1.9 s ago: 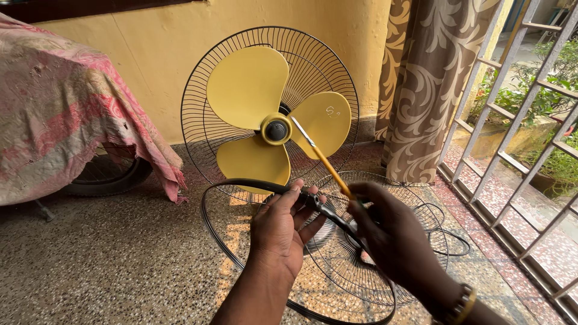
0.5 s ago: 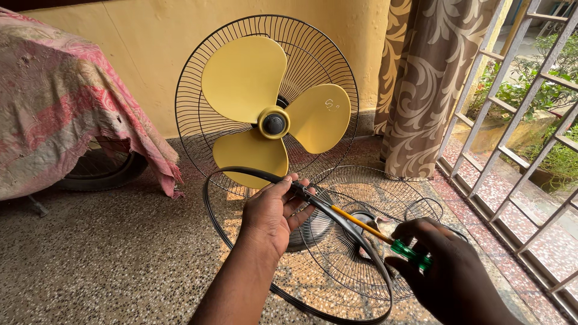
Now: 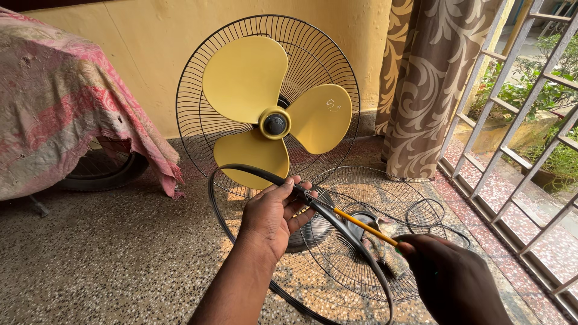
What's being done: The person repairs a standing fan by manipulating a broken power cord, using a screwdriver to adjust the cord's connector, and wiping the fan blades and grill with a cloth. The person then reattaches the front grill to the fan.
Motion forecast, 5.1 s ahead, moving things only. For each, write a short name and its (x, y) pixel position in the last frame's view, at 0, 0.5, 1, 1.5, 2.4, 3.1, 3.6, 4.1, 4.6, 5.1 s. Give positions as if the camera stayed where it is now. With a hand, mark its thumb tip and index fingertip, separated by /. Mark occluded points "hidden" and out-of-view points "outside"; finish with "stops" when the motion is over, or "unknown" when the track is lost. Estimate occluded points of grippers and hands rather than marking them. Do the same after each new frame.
green-handled yellow screwdriver: (377, 234) (375, 239) (378, 239) (377, 232) (373, 219) (376, 225) (375, 227) (378, 231) stops
right hand: (402, 252)/(401, 243) (394, 263)/(401, 251) (396, 268)/(408, 253) (396, 261)/(409, 239) (393, 233)/(398, 225) (401, 243)/(402, 237) (395, 248)/(400, 232) (402, 249)/(408, 245) stops

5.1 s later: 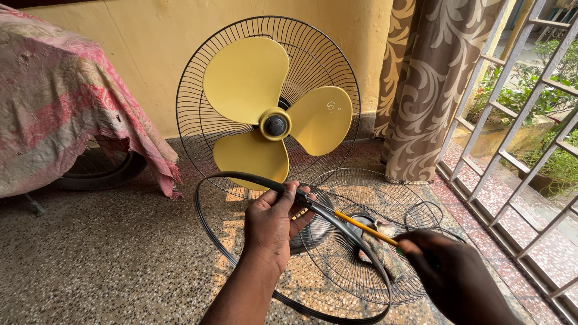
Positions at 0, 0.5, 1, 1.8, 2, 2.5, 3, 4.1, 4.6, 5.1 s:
black fan guard clamp ring: (294, 247) (275, 226) (273, 225) (272, 228) (268, 228) (218, 248) (217, 180) (284, 142) (282, 141) (264, 103)
green-handled yellow screwdriver: (377, 235) (382, 237) (382, 234) (377, 240) (373, 243) (341, 313) hidden hidden hidden hidden
left hand: (292, 185)/(301, 187) (295, 191)/(302, 183) (293, 192)/(302, 184) (289, 195)/(299, 188) (285, 193)/(294, 186) (267, 175)/(275, 178) (318, 233)/(311, 227) (271, 266)/(262, 262) (209, 118)/(171, 90) (163, 58)/(163, 45)
right hand: (399, 257)/(404, 247) (401, 260)/(411, 245) (407, 248)/(411, 248) (392, 255)/(399, 244) (395, 253)/(396, 251) (353, 316)/(362, 319) (357, 221)/(336, 239) (408, 110)/(403, 121) (377, 77)/(369, 90) (358, 48)/(358, 43)

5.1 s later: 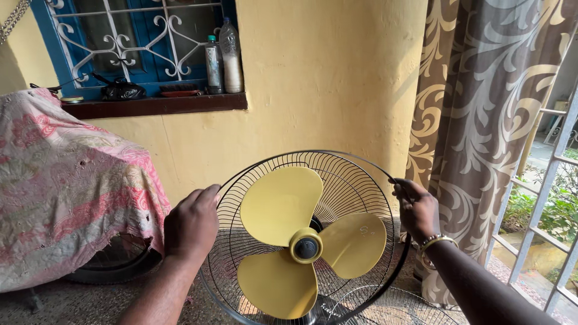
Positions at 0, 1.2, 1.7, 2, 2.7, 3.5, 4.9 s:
left hand: (215, 197)/(216, 185) (224, 214)/(222, 196) (218, 273)/(207, 271) (242, 316)/(231, 312) outside/(257, 324) (241, 240)/(198, 224) (294, 166)/(279, 177)
right hand: (396, 186)/(394, 180) (383, 209)/(386, 204) (388, 257)/(393, 252) (370, 296)/(372, 301) (351, 311)/(347, 316) (363, 309)/(392, 312) (322, 323)/outside

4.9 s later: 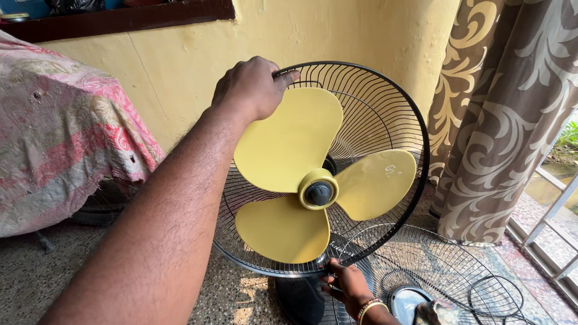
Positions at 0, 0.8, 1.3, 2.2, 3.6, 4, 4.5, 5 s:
front wire fan grill: (423, 287) (423, 287) (434, 324) outside outside outside outside outside
dirty cleaning rag: (438, 314) (438, 314) outside outside outside outside outside (545, 306)
left hand: (298, 74)/(277, 93) (341, 204)/(316, 176) outside (421, 256)/(406, 292) (371, 218)/(354, 247) (363, 222)/(346, 254) (371, 227)/(352, 257) (366, 234)/(350, 263)
right hand: (332, 260)/(328, 267) (380, 302)/(393, 293) outside outside (431, 264)/(448, 226) outside/(453, 312) (431, 252)/(416, 227) (435, 234)/(427, 229)

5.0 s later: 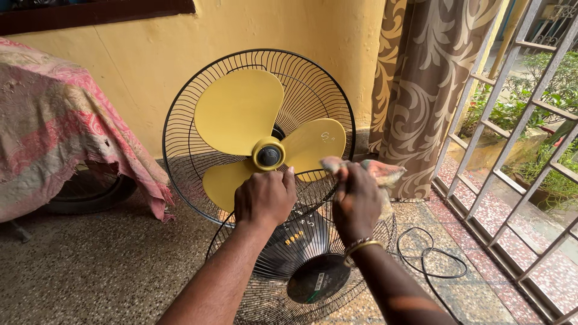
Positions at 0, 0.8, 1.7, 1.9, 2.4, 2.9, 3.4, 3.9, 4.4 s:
front wire fan grill: (302, 251) (294, 247) (297, 250) (296, 249) (292, 245) (305, 237) (316, 244) (307, 251) (312, 253)
dirty cleaning rag: (368, 181) (367, 180) (390, 214) (392, 210) (314, 301) (316, 212) (361, 181) (383, 203) (357, 198)
left hand: (291, 170)/(282, 193) (252, 179)/(248, 206) (260, 179)/(254, 202) (258, 178)/(251, 197) (250, 177)/(247, 200) (246, 198)/(252, 218) (243, 211)/(247, 237) (221, 230)/(229, 253) (273, 188)/(266, 212)
right hand: (344, 170)/(344, 170) (348, 187)/(342, 181) (390, 215)/(384, 224) (395, 214)/(385, 214) (294, 297)/(305, 273) (294, 232)/(285, 200) (321, 203)/(351, 167) (381, 187)/(381, 178) (339, 175)/(345, 182)

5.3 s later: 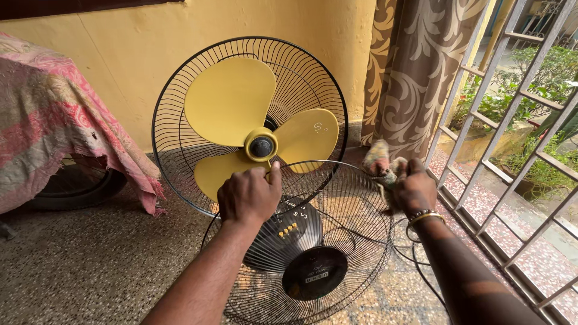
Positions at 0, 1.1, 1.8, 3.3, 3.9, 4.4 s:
front wire fan grill: (297, 244) (282, 246) (270, 231) stops
dirty cleaning rag: (383, 170) (298, 233) (332, 162) (308, 251) (368, 180) (323, 249)
left hand: (277, 164)/(268, 189) (249, 169)/(244, 194) (262, 157)/(244, 187) (258, 162)/(242, 192) (264, 164)/(249, 189) (246, 162)/(233, 191)
right hand: (398, 166)/(400, 169) (296, 258)/(291, 244) (336, 185)/(334, 161) (304, 276)/(303, 259) (365, 194)/(367, 176) (324, 258)/(324, 239)

